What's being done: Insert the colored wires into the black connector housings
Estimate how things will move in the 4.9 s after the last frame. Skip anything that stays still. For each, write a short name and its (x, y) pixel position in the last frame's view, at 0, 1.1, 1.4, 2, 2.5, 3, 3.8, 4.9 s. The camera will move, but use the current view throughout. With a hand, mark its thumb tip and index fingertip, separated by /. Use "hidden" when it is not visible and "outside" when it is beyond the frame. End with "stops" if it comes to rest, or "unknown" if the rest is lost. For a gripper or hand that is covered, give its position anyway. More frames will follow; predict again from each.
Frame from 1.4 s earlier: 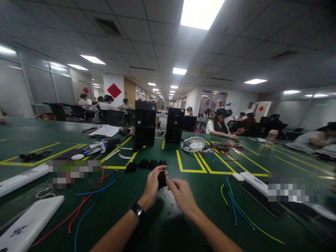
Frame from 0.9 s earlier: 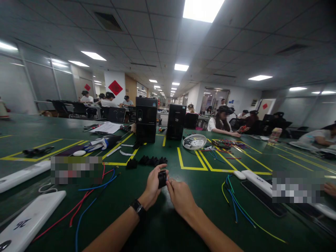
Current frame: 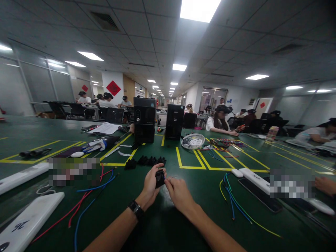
black connector housing: (160, 178) (160, 175) (153, 171) (177, 167) (175, 166) (175, 166) (166, 162) (213, 167)
bunch of black connector housings: (156, 160) (156, 160) (156, 160) (156, 160) (156, 160) (156, 160) (157, 161) (202, 165)
short blue wire: (164, 179) (166, 178) (166, 178) (186, 164) (183, 167) (142, 194) (116, 184) (116, 184)
left hand: (160, 167)/(163, 165) (159, 166)/(162, 165) (152, 164)/(153, 161) (178, 154)/(180, 164) (176, 152)/(176, 156) (139, 146)/(141, 146) (153, 165)/(151, 156) (193, 165)/(188, 153)
right hand: (166, 181)/(165, 188) (168, 178)/(166, 188) (168, 179)/(167, 190) (186, 165)/(183, 173) (184, 167)/(180, 174) (139, 176)/(133, 181) (165, 167)/(166, 155) (224, 165)/(222, 166)

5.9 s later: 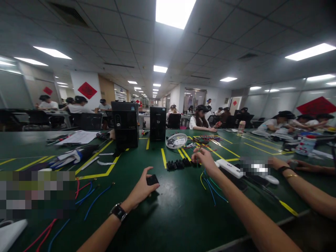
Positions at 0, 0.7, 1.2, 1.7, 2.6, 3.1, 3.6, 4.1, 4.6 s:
short teal-green wire: (212, 185) (168, 192) (169, 194) (169, 198) (158, 178) (157, 178) (158, 177) (155, 181) (154, 180)
left hand: (158, 184)/(152, 169) (151, 175)/(151, 176) (149, 173)/(151, 171) (147, 172)/(146, 165) (152, 177)/(154, 176) (152, 177)/(154, 177) (150, 176)/(152, 169) (150, 176)/(151, 167) (151, 177)/(153, 168)
right hand: (195, 155)/(193, 153) (159, 171)/(157, 170) (155, 174)/(156, 176) (155, 174)/(157, 178) (156, 176)/(155, 181) (156, 177)/(156, 183) (157, 175)/(157, 183) (153, 177)/(151, 187) (152, 178)/(152, 190)

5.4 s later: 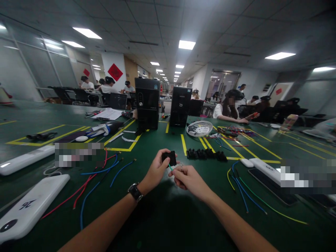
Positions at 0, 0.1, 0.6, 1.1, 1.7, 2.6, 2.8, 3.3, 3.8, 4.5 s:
black connector housing: (169, 158) (168, 158) (167, 161) stops

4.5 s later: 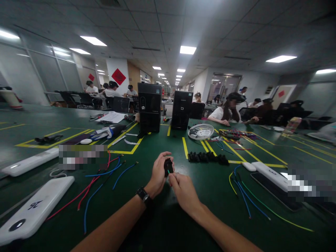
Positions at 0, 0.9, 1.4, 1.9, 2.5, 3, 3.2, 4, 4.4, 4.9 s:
black connector housing: (168, 167) (168, 168) (168, 166) (170, 166) (168, 166) (171, 169) (169, 168) (172, 169) (171, 169) (159, 160)
left hand: (168, 157)/(171, 154) (169, 157)/(170, 154) (168, 156)/(172, 157) (169, 156)/(171, 155) (169, 156)/(171, 155) (169, 157)/(173, 157) (169, 156)/(172, 156) (170, 159)/(173, 159) (168, 158)/(170, 159) (157, 150)/(158, 151)
right hand: (171, 174)/(171, 186) (169, 175)/(170, 188) (168, 176)/(171, 189) (169, 174)/(172, 187) (170, 174)/(174, 187) (171, 175)/(178, 187) (172, 175)/(178, 187) (173, 174)/(175, 185) (175, 172)/(176, 183) (175, 172)/(175, 182)

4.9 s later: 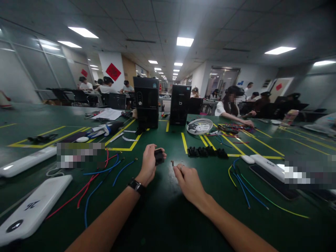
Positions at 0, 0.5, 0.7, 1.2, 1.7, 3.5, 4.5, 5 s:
black connector housing: (159, 156) (168, 170) (168, 170) (169, 171) (172, 171) (148, 147) stops
black connector housing: (192, 151) (192, 151) (192, 151) (192, 151) (192, 151) (192, 151) (180, 157) (171, 157)
short teal-green wire: (173, 165) (177, 165) (177, 164) (176, 167) (177, 165) hidden (115, 175) (115, 175)
short blue wire: (244, 190) (244, 190) (244, 190) (244, 190) (244, 190) (244, 190) (235, 161) (179, 151)
left hand: (156, 146)/(157, 146) (163, 150)/(165, 153) (171, 156)/(177, 150) (171, 169)/(172, 168) (173, 166)/(174, 171) unknown
right hand: (175, 167)/(176, 177) (178, 164)/(174, 172) (179, 163)/(176, 173) (176, 169)/(173, 177) (177, 169)/(175, 176) (161, 151)/(158, 147) (237, 167)/(238, 169) (181, 152)/(179, 156)

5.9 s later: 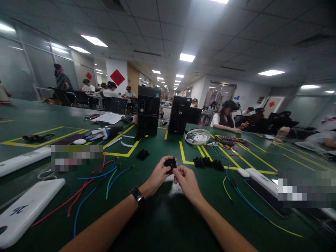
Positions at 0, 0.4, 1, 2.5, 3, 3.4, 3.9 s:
black connector housing: (170, 165) (171, 166) (169, 165) (165, 167) stops
short blue wire: (174, 169) (174, 171) (170, 173) (167, 170) (166, 173) stops
left hand: (171, 167)/(173, 158) (173, 166)/(174, 161) (171, 164)/(173, 159) (165, 158)/(166, 152) stops
right hand: (174, 169)/(176, 177) (172, 171)/(172, 178) (171, 174)/(169, 182) (170, 174)/(167, 183) (168, 176)/(165, 184) (169, 175)/(167, 184) (167, 177)/(164, 185)

